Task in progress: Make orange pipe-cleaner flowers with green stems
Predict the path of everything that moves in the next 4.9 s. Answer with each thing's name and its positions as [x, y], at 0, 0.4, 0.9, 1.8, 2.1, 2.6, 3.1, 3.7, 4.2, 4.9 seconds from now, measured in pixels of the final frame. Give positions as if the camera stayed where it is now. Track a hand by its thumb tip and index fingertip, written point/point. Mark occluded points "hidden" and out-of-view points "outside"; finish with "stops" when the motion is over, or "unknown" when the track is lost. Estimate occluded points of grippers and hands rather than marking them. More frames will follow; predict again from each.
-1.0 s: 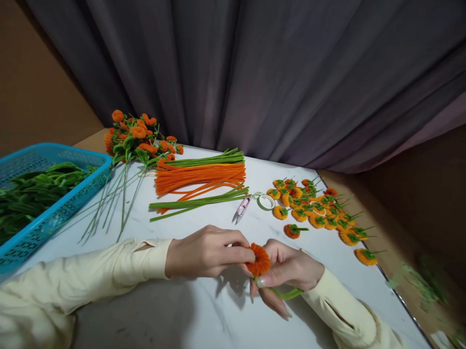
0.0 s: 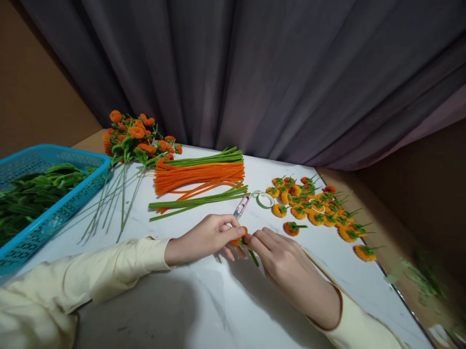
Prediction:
orange pipe-cleaner flower with long green stem: [242, 237] [241, 237] [244, 234] [238, 243] [238, 246] [238, 241] [239, 235] [239, 233] [239, 233] [242, 236]
left hand: [253, 230]/[244, 239] [249, 227]/[257, 232] [251, 236]/[259, 241] [250, 231]/[246, 255] [248, 236]/[243, 255] [243, 232]/[234, 255] [239, 228]/[235, 248] [236, 234]/[236, 245] [244, 224]/[244, 242] [239, 235]/[236, 251]
right hand: [265, 244]/[252, 255] [264, 243]/[247, 243] [265, 242]/[256, 248] [251, 257]/[245, 254] [251, 259]/[239, 249] [253, 249]/[240, 249] [248, 238]/[243, 243] [240, 230]/[241, 247] [259, 225]/[254, 218] [251, 242]/[243, 250]

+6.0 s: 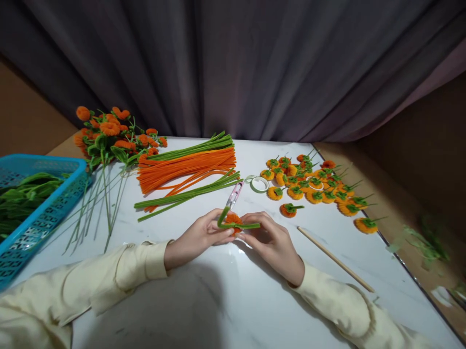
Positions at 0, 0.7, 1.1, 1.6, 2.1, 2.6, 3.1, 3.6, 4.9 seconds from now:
orange pipe-cleaner flower with long green stem: [233, 223] [232, 231] [233, 227] [235, 229] [237, 223] [239, 232] [213, 256] [209, 280] [213, 272]
left hand: [237, 230]/[236, 218] [237, 236]/[230, 235] [237, 230]/[231, 226] [237, 231]/[235, 230] [232, 214]/[235, 214] [234, 237]/[234, 234] [208, 260]/[215, 255] [208, 272]/[214, 276] [215, 296]/[222, 255]
right hand: [239, 234]/[242, 224] [246, 239]/[235, 240] [241, 235]/[238, 231] [243, 238]/[231, 218] [245, 224]/[240, 237] [244, 231]/[243, 245] [224, 283]/[231, 261] [230, 293]/[210, 287] [233, 277]/[218, 276]

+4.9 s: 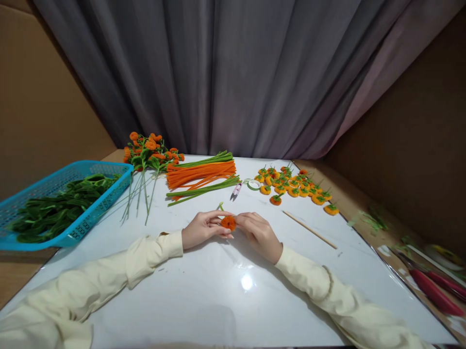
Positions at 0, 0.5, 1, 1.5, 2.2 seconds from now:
left hand: [231, 231]/[233, 217] [229, 230]/[233, 211] [222, 224]/[229, 217] stops

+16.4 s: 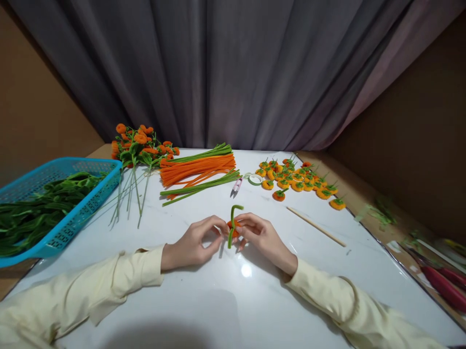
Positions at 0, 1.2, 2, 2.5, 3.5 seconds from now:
left hand: [223, 238]/[228, 231] [229, 225]/[222, 220] [233, 231]/[236, 231] [232, 232]/[236, 231] [227, 226]/[233, 225]
right hand: [235, 227]/[235, 224] [233, 228]/[229, 229] [238, 231]/[234, 228] [236, 225]/[238, 224] [299, 209]/[308, 208]

